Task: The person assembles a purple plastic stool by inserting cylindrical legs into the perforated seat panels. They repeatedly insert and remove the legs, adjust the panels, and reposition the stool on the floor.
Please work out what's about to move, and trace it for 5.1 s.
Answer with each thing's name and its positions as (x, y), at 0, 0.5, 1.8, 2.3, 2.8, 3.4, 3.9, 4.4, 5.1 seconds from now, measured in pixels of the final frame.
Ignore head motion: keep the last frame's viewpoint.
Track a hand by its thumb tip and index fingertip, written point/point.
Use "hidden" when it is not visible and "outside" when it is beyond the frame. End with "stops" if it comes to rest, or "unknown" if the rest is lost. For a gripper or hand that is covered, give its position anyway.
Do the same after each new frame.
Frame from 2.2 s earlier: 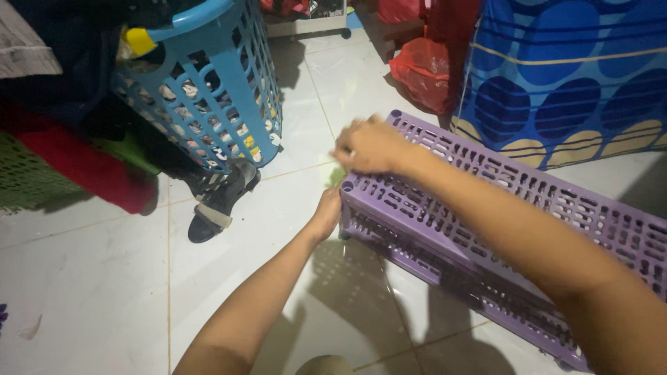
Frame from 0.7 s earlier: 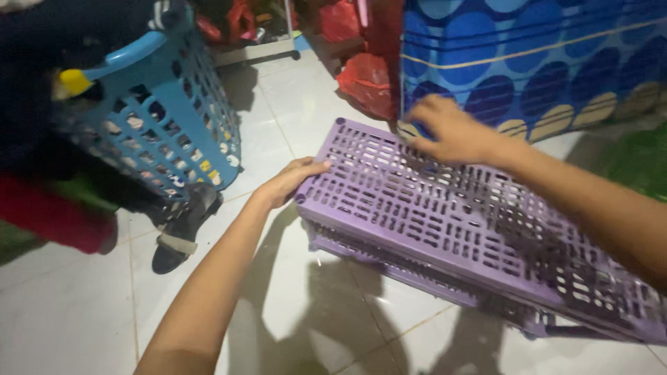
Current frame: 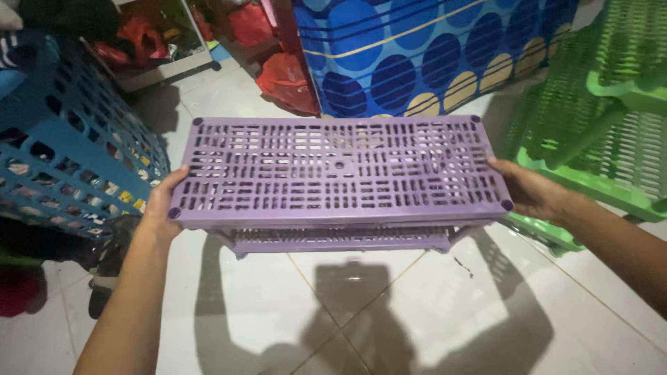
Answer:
stacked purple perforated panels: (340, 167) (340, 168) (347, 109) (293, 87) (237, 157) (224, 180) (196, 191) (168, 190) (152, 147)
purple perforated panel with four legs: (342, 237) (348, 237) (394, 183) (393, 131) (350, 146) (333, 137) (354, 125) (374, 121) (364, 139)
left hand: (185, 170)/(203, 169) (184, 176)/(202, 175) (219, 184)/(232, 188) (244, 157)/(253, 154) (261, 47)/outside (240, 91)/(210, 24) (191, 98)/(198, 60) (73, 139)/(15, 71) outside
right hand: (493, 158)/(473, 172) (508, 152)/(475, 161) (545, 19)/(513, 34) outside outside/(241, 9) (242, 45)/(264, 59) (304, 32)/(326, 41) (340, 10)/(373, 37) outside

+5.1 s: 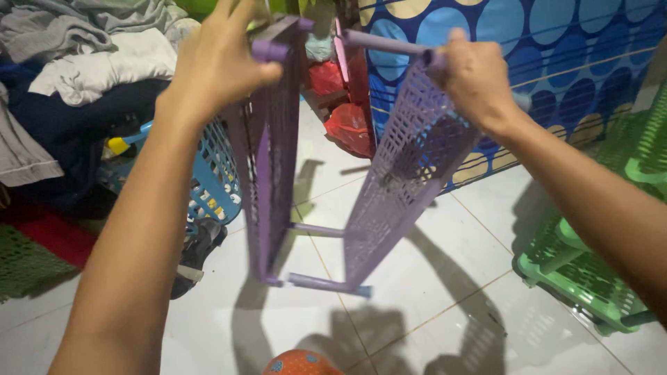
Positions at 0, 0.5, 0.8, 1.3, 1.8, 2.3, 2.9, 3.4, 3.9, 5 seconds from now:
stacked purple perforated panels: (266, 156) (275, 167) (351, 170) (374, 184) (365, 185) (370, 193) (387, 177) (393, 166) (392, 167) (370, 133)
purple perforated panel with four legs: (409, 172) (376, 223) (390, 233) (378, 247) (366, 235) stops
left hand: (274, 65)/(266, 14) (423, 107)/(439, 65) (486, 162)/(510, 126) (500, 228)/(536, 198) (510, 236)/(535, 218) (501, 269)/(532, 253) (263, 243)/(270, 242) (292, 196)/(293, 185) (304, 177)/(308, 170) (267, 171)/(279, 173)
right hand: (454, 33)/(449, 73) (525, 163)/(501, 181) (541, 211)/(517, 222) (540, 227)/(526, 222) (364, 195)/(366, 152) (349, 227)/(328, 184) (363, 203)/(344, 169) (373, 201)/(347, 163) (379, 208)/(353, 170) (388, 132)/(377, 99)

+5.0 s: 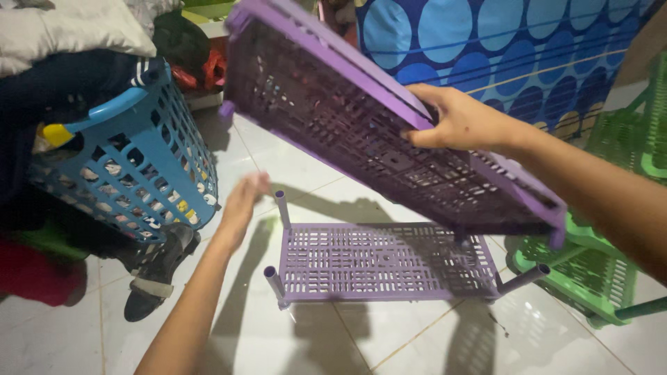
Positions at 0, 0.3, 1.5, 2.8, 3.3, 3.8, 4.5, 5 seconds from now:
stacked purple perforated panels: (386, 141) (397, 149) (379, 205) (386, 222) (394, 217) (412, 229) (397, 212) (353, 203)
left hand: (252, 180)/(265, 181) (284, 275)/(287, 275) (375, 121)/(363, 99) (397, 142)/(415, 71) (407, 146)/(428, 85) (427, 173)/(434, 95) (412, 160)/(398, 86) (332, 120)/(315, 91)
right hand: (409, 140)/(394, 101) (414, 145)/(402, 116) (354, 233)/(393, 187) (404, 134)/(421, 75) (406, 138)/(425, 88) (418, 152)/(431, 107) (445, 106)/(430, 101) (429, 120)/(431, 107)

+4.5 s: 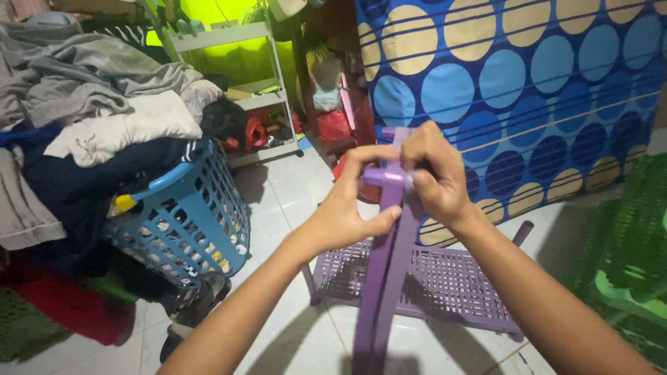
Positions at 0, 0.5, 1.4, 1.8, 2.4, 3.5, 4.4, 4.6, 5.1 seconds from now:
stacked purple perforated panels: (386, 260) (361, 249) (350, 163) (351, 168) (353, 196) (310, 153) outside outside outside
left hand: (397, 216)/(383, 157) (340, 178)/(328, 155) (222, 142)/(216, 131) (211, 147)/(226, 126) (211, 155)/(238, 129) (123, 203)/(127, 168) outside outside unknown
right hand: (413, 176)/(411, 167) (430, 172)/(433, 161) (486, 221)/(466, 226) (527, 201)/(474, 219) (492, 213)/(474, 233) (454, 160)/(433, 169) outside outside outside

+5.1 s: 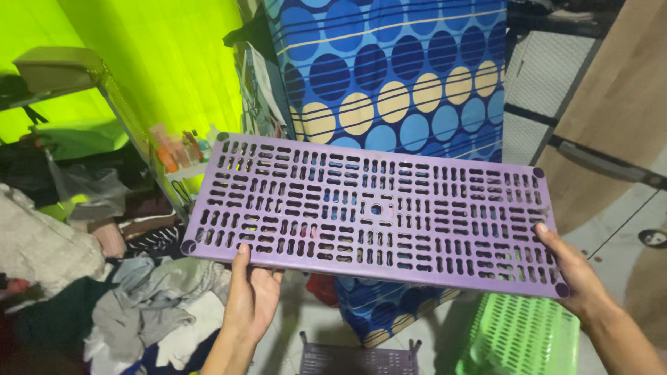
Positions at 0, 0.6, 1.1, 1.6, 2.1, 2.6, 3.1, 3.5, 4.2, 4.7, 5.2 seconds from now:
stacked purple perforated panels: (376, 210) (332, 210) (187, 299) hidden hidden hidden hidden hidden hidden outside outside
left hand: (244, 246)/(255, 227) (203, 295)/(203, 269) outside unknown
right hand: (541, 229)/(514, 233) (460, 190)/(444, 197) (310, 195)/(299, 206) (107, 335)/(97, 357) outside outside outside outside outside outside outside

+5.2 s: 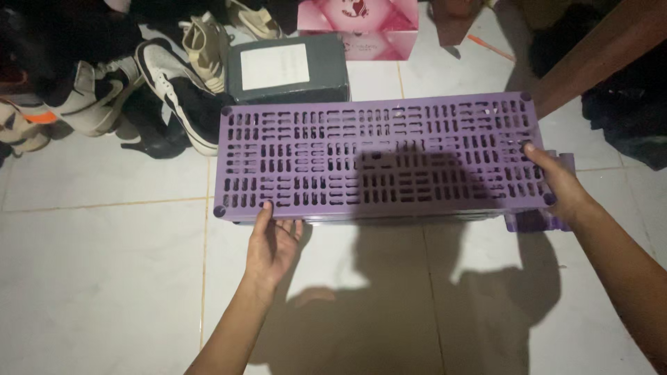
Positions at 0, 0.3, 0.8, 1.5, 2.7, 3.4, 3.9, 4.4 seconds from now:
stacked purple perforated panels: (377, 156) (375, 144) (371, 154) (356, 287) (356, 287) (356, 287) (356, 287) hidden
left hand: (267, 204)/(276, 198) (259, 193)/(274, 189) (260, 202)/(274, 196) (134, 239)/(138, 224) unknown
right hand: (528, 147)/(513, 154) (524, 139)/(511, 148) (520, 150)/(507, 161) (555, 155)/(557, 123) unknown

